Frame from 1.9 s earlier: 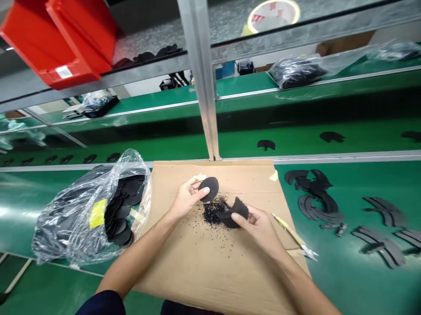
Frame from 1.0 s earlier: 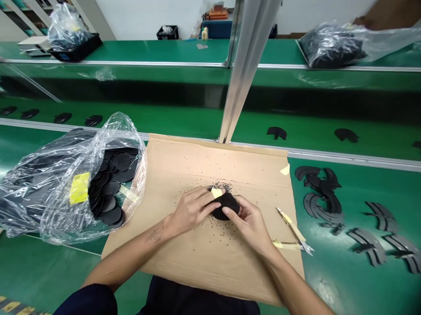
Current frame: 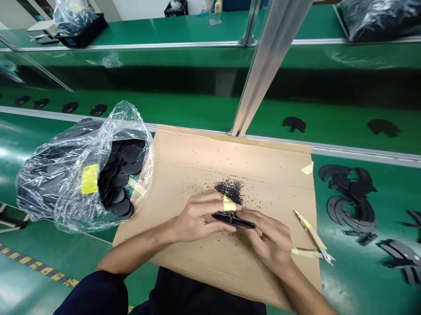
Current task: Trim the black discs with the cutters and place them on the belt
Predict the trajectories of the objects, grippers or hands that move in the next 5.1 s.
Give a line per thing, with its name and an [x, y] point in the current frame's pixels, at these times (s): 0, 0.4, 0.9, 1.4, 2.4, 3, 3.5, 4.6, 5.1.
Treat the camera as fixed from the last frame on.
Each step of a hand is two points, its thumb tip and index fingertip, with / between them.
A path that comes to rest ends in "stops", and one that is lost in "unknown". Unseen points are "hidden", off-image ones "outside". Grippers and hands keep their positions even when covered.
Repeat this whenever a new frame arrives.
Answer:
yellow-handled cutters: [317, 248] [317, 248] [317, 248] [317, 248] [317, 248] [317, 248] [301, 236] [313, 253] [299, 235]
black round disc: [229, 218] [229, 225] [229, 225] [230, 223] [224, 235] [227, 240] [220, 209] [221, 218] [217, 215]
black crescent-shaped piece: [238, 222] [237, 229] [237, 230] [237, 229] [234, 230] [234, 237] [225, 215] [227, 223] [224, 221]
left hand: [238, 226]/[245, 205] [237, 231]/[244, 217] [237, 230]/[247, 217] [239, 228]/[246, 218] [236, 222]/[235, 219] [239, 223]/[237, 222] [227, 202]/[229, 194] [225, 214]/[228, 206] [223, 215]/[227, 208]
right hand: [244, 220]/[235, 210] [240, 225]/[232, 216] [240, 225]/[232, 218] [238, 227]/[232, 220] [240, 228]/[233, 213] [243, 224]/[239, 223] [295, 239]/[296, 223] [313, 260]/[305, 245] [295, 247]/[314, 231]

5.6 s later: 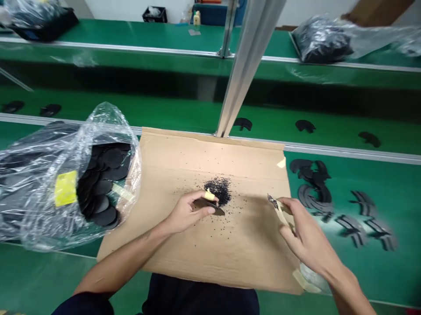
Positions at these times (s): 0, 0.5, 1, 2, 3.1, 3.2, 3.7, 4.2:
yellow-handled cutters: [280, 213] [229, 200] [229, 202] [236, 208] [234, 202] [234, 202] [233, 202] [232, 205]
black crescent-shaped piece: [216, 209] [211, 201] [213, 205] [217, 204] [220, 209] stops
right hand: [279, 217]/[271, 201] [224, 208]/[220, 193] [225, 209]/[223, 199] [230, 205]/[226, 204] [232, 204]/[226, 196] [232, 205]/[225, 196] [231, 205]/[224, 193] [230, 203]/[225, 197]

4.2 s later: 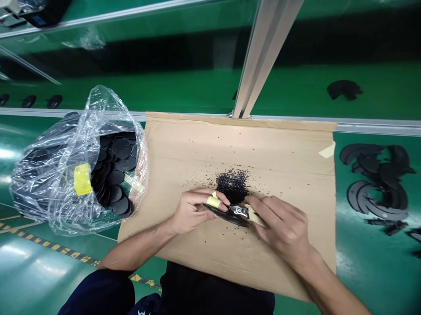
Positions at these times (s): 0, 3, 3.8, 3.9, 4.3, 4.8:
yellow-handled cutters: [250, 214] [291, 208] stops
black round disc: [224, 214] [143, 96] stops
black crescent-shaped piece: [231, 218] [144, 93] stops
black round disc: hidden hidden [234, 194] [233, 194] [221, 193] [222, 199]
black crescent-shaped piece: hidden [257, 202] [246, 208] [245, 207] [236, 200] [234, 204]
left hand: [225, 215]/[226, 209] [120, 145]/[130, 144] [230, 210]/[237, 194] [232, 215]/[235, 194] [226, 196]/[228, 177] [228, 201]/[230, 183]
right hand: [248, 205]/[242, 197] [251, 203]/[245, 185] [239, 202]/[234, 189] [237, 202]/[234, 190] [233, 203]/[232, 199] [230, 207]/[232, 206]

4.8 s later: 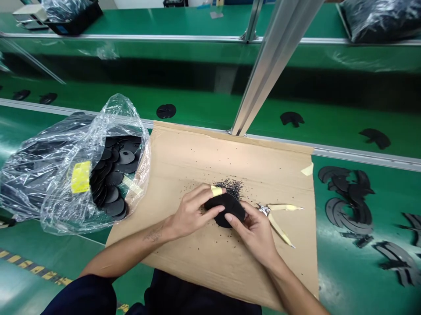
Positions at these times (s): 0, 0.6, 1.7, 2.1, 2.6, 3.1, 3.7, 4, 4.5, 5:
yellow-handled cutters: [274, 215] [274, 215] [274, 215] [274, 215] [271, 218] [250, 218] [245, 217] [249, 212] [250, 231] [258, 228]
black round disc: [218, 205] [221, 210] [222, 222] [219, 225] [218, 209] [220, 211] [220, 213] [215, 209] [222, 208] [220, 212]
black crescent-shaped piece: [230, 209] [229, 212] [230, 226] [228, 228] [226, 211] [226, 213] [225, 216] [222, 211] [230, 210] [227, 217]
left hand: [224, 207]/[227, 190] [224, 211]/[230, 197] [226, 226]/[234, 214] [229, 243]/[236, 216] [222, 215]/[229, 200] [219, 210]/[232, 203] [223, 218]/[231, 210] [224, 216]/[231, 205] [221, 210]/[221, 203] [218, 207]/[230, 205]
right hand: [225, 212]/[226, 212] [225, 212]/[228, 214] [230, 224]/[225, 230] [230, 226]/[223, 228] [259, 221]/[264, 194] [252, 224]/[247, 204] [249, 222]/[244, 206] [249, 216]/[248, 203] [246, 232]/[244, 217] [248, 230]/[248, 213]

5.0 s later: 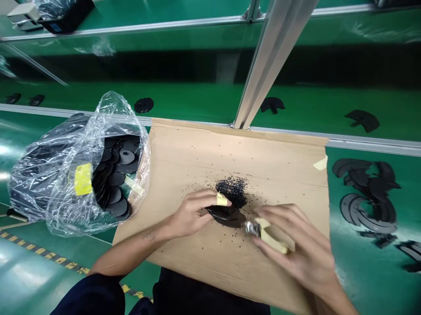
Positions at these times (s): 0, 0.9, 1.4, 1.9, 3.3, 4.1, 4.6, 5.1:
yellow-handled cutters: [264, 231] [253, 225] [291, 231] stops
black round disc: [223, 214] [229, 226] [204, 114] [197, 102] [170, 104] stops
black crescent-shaped piece: [231, 218] [236, 232] [209, 114] [198, 97] [173, 102] stops
black round disc: hidden hidden hidden hidden hidden [237, 210] [233, 214] [228, 215]
black crescent-shaped piece: [272, 104] [272, 104] [272, 104] [272, 104] [311, 62] [254, 247] [249, 231] [242, 230]
left hand: [221, 208]/[233, 206] [226, 218]/[236, 215] [198, 117]/[206, 115] [213, 120]/[214, 116] [110, 158]/[127, 156] [235, 223]/[251, 203] [232, 217]/[244, 200] [231, 212]/[237, 194]
right hand: [254, 233]/[253, 216] [252, 223]/[249, 209] [285, 232]/[285, 212] [309, 201]/[295, 187] [319, 42]/[310, 47] [237, 223]/[235, 215] [231, 223]/[231, 222] [233, 217]/[232, 225]

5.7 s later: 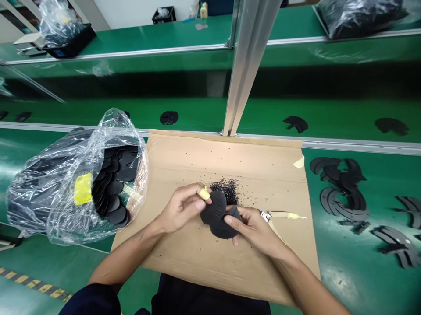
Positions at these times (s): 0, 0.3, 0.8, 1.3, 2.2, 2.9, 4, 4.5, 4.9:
black round disc: [213, 207] [218, 214] [222, 219] [216, 213] [216, 216] [215, 218] [204, 241] [212, 218] [208, 212]
black crescent-shaped piece: [226, 225] [223, 227] [225, 227] [224, 215] [223, 219] [223, 221] [218, 242] [221, 221] [216, 217]
left hand: [207, 200]/[209, 205] [220, 211]/[228, 199] [220, 215]/[235, 200] [224, 219]/[228, 204] [224, 222]/[228, 209] [225, 230]/[229, 214] [225, 235]/[224, 233] [230, 234]/[231, 211] [219, 220]/[221, 207]
right hand: [223, 216]/[221, 223] [220, 224]/[221, 226] [220, 217]/[217, 222] [225, 217]/[215, 207] [227, 222]/[216, 209] [227, 222]/[218, 213] [226, 232]/[220, 229] [232, 222]/[226, 216] [276, 233]/[277, 208]

